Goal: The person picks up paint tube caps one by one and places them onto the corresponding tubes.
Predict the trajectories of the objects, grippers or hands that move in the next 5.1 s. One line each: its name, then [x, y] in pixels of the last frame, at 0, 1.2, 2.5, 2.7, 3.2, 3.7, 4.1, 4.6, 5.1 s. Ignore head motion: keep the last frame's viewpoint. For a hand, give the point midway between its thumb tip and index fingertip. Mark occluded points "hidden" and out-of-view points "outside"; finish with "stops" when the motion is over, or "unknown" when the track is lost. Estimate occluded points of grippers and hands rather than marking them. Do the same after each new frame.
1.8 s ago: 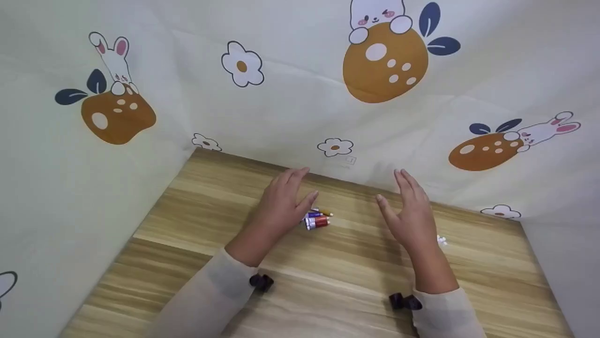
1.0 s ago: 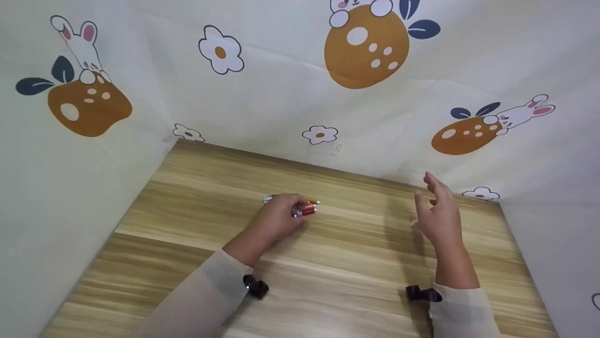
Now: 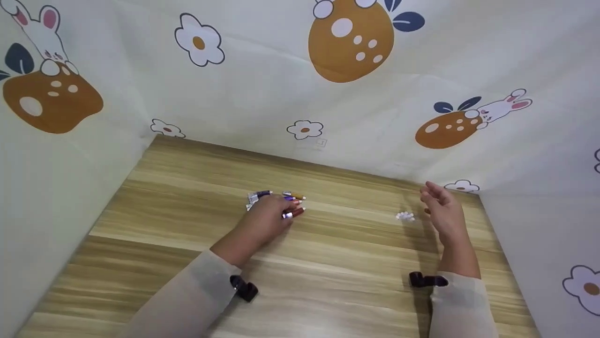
red paint tube: [293, 214] [296, 212] [293, 186] [295, 181] [303, 176] [313, 178] [323, 194] [337, 221] [346, 233]
small white cap: hidden hidden hidden [412, 199] [409, 190] [392, 195] [392, 204] [386, 224] [377, 233]
left hand: [293, 217] [291, 215] [292, 191] [294, 186] [301, 180] [312, 182] [321, 198] [337, 225] [345, 237]
right hand: [422, 189] [408, 214] [409, 214] [406, 203] [404, 192] [388, 198] [386, 208] [381, 229] [370, 240]

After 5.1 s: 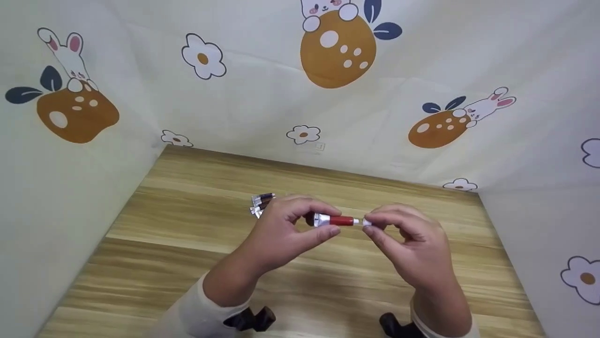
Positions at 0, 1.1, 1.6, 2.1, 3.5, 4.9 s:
small white cap: [367, 223] [361, 225] [360, 224] [360, 226] [360, 223] [354, 217]
right hand: [361, 229] [355, 230] [354, 230] [355, 229] [355, 228] [350, 223]

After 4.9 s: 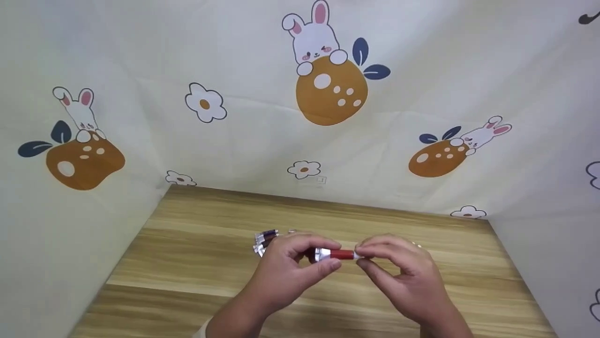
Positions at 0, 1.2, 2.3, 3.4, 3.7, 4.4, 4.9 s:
red paint tube: [336, 254] [340, 250] [332, 287] [329, 296] stops
small white cap: [357, 255] [357, 249] [344, 289] [341, 299] stops
left hand: [337, 259] [335, 257] [325, 295] [321, 302] [322, 302] [322, 294] [315, 263]
right hand: [353, 262] [354, 252] [418, 206] [413, 236] [408, 245] [410, 248] [412, 249]

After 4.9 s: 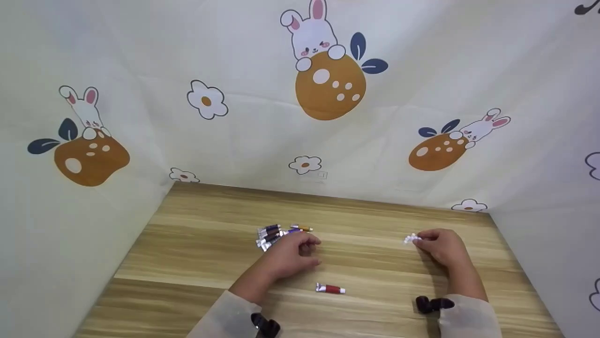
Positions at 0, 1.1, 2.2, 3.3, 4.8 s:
dark blue paint tube: [270, 228] [270, 228] [270, 228] [277, 224] [303, 215]
small white cap: hidden [419, 237] [420, 236] [405, 206] [399, 214]
left hand: [316, 256] [276, 231] [268, 233] [277, 227] [303, 220]
right hand: [413, 242] [416, 241] [417, 239] [399, 209] [394, 217]

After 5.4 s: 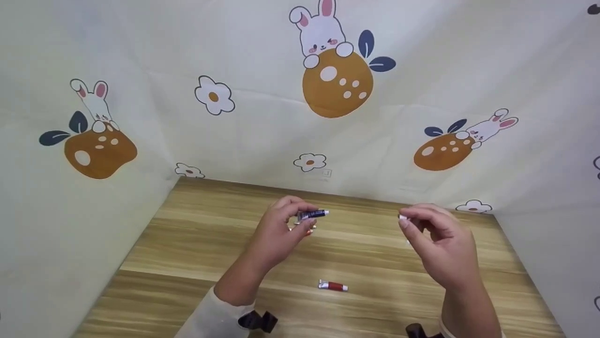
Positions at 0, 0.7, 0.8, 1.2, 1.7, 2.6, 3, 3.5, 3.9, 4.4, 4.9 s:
dark blue paint tube: [313, 214] [317, 216] [318, 216] [325, 222] [331, 230] [339, 241] [341, 243] stops
small white cap: [402, 218] [399, 223] [398, 225] [395, 229] [395, 232] [387, 238] [384, 242] [379, 245] [373, 247] [365, 248] [364, 247]
left hand: [313, 220] [318, 221] [319, 222] [325, 228] [332, 236] [340, 246] [341, 248] [342, 249] stops
right hand: [398, 222] [395, 228] [395, 230] [391, 235] [391, 238] [382, 242] [378, 245] [375, 251] [369, 254] [362, 255] [362, 255]

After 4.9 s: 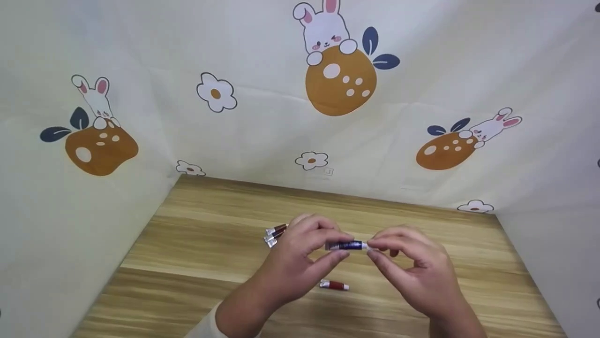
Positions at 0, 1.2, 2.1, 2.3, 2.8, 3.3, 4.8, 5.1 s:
right hand: [365, 254] [361, 252] [363, 256] [366, 259] [369, 259] [372, 242] [360, 240] [358, 248]

